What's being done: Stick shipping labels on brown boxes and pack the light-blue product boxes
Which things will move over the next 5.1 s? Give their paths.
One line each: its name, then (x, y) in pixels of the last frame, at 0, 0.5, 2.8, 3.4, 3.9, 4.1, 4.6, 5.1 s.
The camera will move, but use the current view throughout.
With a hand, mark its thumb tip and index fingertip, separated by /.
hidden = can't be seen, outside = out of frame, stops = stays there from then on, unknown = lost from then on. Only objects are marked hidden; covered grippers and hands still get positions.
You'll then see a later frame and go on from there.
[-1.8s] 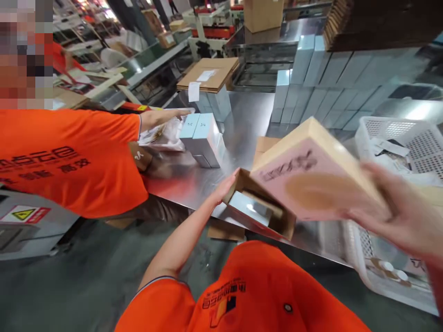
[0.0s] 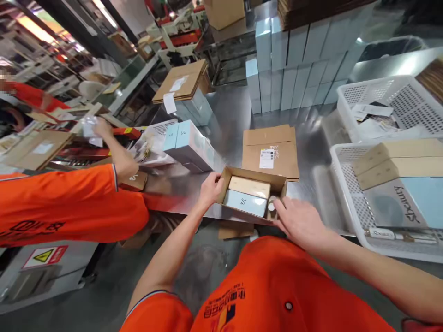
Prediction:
brown cardboard shipping box: (252, 196) (262, 196) (182, 187) stops
brown cardboard shipping box: (270, 152) (270, 152) (270, 196) (258, 208) (249, 220) (254, 185) (239, 209) (242, 207)
light-blue product box: (408, 203) (408, 203) (408, 203) (408, 203) (408, 203) (408, 203) (423, 205) (325, 163)
left hand: (222, 178)/(224, 175) (235, 174)/(238, 175) (219, 203)/(219, 205) (235, 199)/(227, 189) (229, 212)/(223, 207) (225, 214)/(220, 204) (213, 198)/(207, 188) (212, 198)/(208, 188)
right hand: (278, 213)/(281, 208) (276, 187)/(273, 177) (299, 172)/(332, 152) (285, 209)/(279, 198) unknown

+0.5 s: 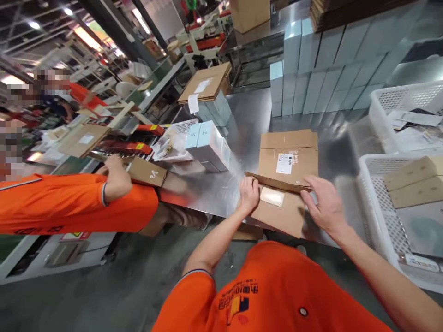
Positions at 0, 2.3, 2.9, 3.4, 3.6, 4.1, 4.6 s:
brown cardboard shipping box: (280, 205) (199, 188) stops
brown cardboard shipping box: (289, 156) (290, 207) (276, 217) (264, 228) (271, 192) (255, 216) (258, 214)
light-blue product box: (424, 229) (424, 229) (424, 229) (424, 229) (424, 229) outside (358, 174)
left hand: (253, 180)/(255, 181) (237, 209)/(237, 210) (252, 206)/(244, 194) (244, 217)/(238, 211) (240, 220)/(234, 208) (229, 202)/(224, 191) (229, 202)/(225, 191)
right hand: (296, 197)/(292, 186) (324, 184)/(363, 165) (306, 222)/(299, 209) unknown

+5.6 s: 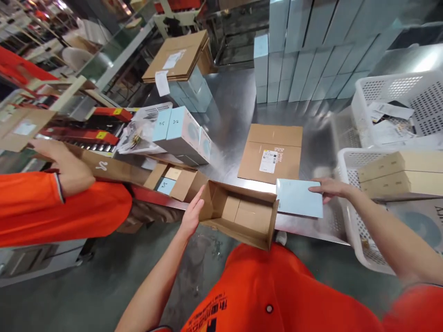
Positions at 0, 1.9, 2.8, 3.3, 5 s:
brown cardboard shipping box: (239, 214) (246, 212) (250, 209) (253, 210) (255, 213)
light-blue product box: (300, 198) hidden (261, 219) stops
pale-yellow product box: (401, 163) (401, 163) (391, 170) (412, 179) hidden
left hand: (203, 198)/(203, 186) (208, 196)/(209, 183) (218, 193)/(218, 182) stops

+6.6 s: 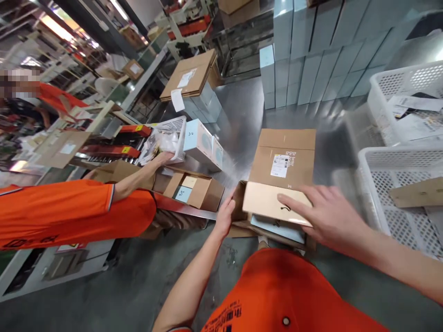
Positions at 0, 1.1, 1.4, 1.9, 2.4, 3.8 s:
brown cardboard shipping box: (192, 190) (192, 190) (192, 190) (192, 190) (192, 190) (183, 191)
brown cardboard shipping box: (273, 217) (277, 217) (277, 217) (282, 211) (278, 217) (234, 197)
white tube with gold band: hidden (416, 211) (263, 197) hidden hidden hidden
left hand: (235, 200)/(236, 190) (243, 200)/(239, 190) (236, 194)/(240, 186) (270, 218)/(266, 221) (230, 183)/(229, 177) (214, 181)/(202, 170)
right hand: (304, 220)/(284, 194) (420, 211)/(437, 220) (275, 204)/(269, 197) (292, 220)/(290, 224) (291, 245)/(291, 216) (210, 163)/(217, 145)

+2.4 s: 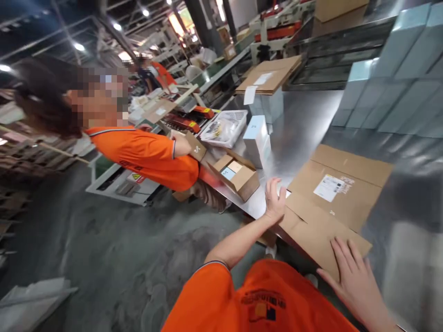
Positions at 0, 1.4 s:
brown cardboard shipping box: (318, 235) (273, 198)
left hand: (278, 183)/(277, 178) (259, 176)/(250, 163)
right hand: (321, 270)/(334, 241) (258, 159)/(270, 146)

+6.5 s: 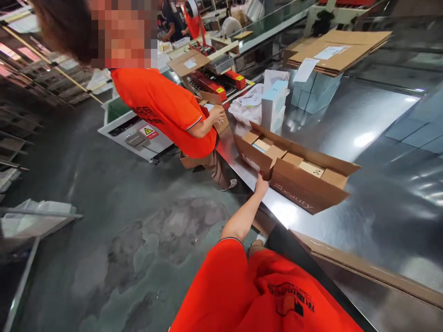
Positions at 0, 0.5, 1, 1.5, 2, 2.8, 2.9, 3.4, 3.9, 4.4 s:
brown cardboard shipping box: hidden outside (441, 326) (392, 315) (427, 291) (420, 298) (420, 299) (419, 294) (413, 295) (423, 295)
pale-yellow product box: hidden hidden hidden hidden hidden outside outside (391, 287) (390, 296) (390, 296)

